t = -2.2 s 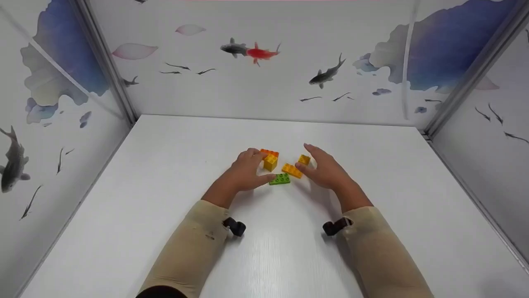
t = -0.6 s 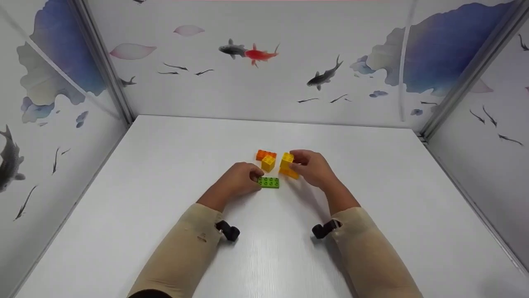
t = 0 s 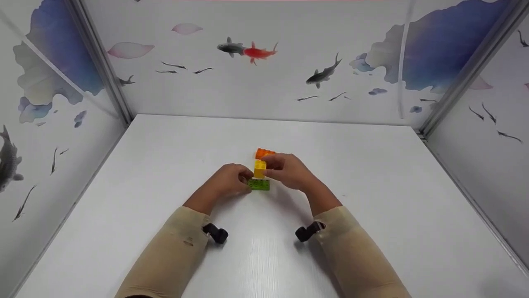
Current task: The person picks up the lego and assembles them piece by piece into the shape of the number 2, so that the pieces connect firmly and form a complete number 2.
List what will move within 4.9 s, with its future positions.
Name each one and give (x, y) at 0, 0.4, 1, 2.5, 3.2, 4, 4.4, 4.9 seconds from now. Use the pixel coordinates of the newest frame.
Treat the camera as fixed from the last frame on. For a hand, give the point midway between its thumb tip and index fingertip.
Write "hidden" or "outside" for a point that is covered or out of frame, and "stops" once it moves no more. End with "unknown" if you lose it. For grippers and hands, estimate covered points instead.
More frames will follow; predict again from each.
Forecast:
yellow square lego brick: (260, 169) (256, 176) (255, 178) stops
right hand: (266, 168) (262, 175) (260, 177) (259, 177) (259, 178) (282, 153) stops

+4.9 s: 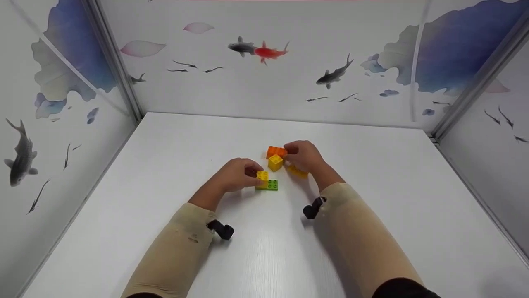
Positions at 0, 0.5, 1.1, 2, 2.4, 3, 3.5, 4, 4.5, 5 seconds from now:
orange lego brick: (277, 152) (283, 149) (283, 158) (269, 169) stops
right hand: (287, 155) (294, 151) (294, 159) (282, 169) (281, 170) (280, 173) (280, 173) (280, 173) (280, 174) (285, 160)

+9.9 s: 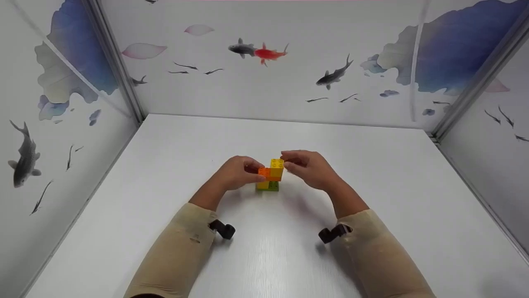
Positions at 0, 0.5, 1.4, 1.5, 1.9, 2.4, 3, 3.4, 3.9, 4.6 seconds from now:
yellow flat lego plate: (296, 172) (296, 172) (297, 171) (297, 171) (299, 170) (300, 159) (287, 153) (277, 156) (273, 160) (273, 161)
right hand: (286, 161) (299, 160) (306, 170) (306, 171) (307, 172) (307, 162) (296, 156) (287, 159) (282, 163) (282, 165)

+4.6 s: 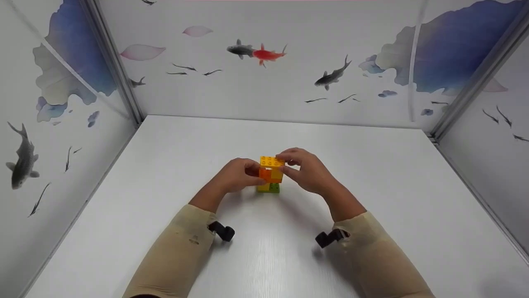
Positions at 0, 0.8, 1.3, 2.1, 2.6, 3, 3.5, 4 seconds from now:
yellow square lego brick: (264, 187) (264, 187) (264, 187) (264, 187) (266, 186) (268, 184) (269, 177) (270, 174)
orange lego brick: (269, 177) (269, 177) (269, 177) (270, 177) (271, 177) (273, 175) (276, 168) (276, 166)
yellow square lego brick: (277, 174) (277, 174) (278, 173) (278, 173) (280, 172) (282, 169) (283, 159) (282, 157)
yellow flat lego plate: (272, 161) (272, 162) (272, 162) (273, 162) (275, 161) (277, 159) (277, 149) (277, 150)
right hand: (281, 165) (280, 166) (288, 159) (283, 174) (284, 173) (287, 172) (292, 164) (291, 167)

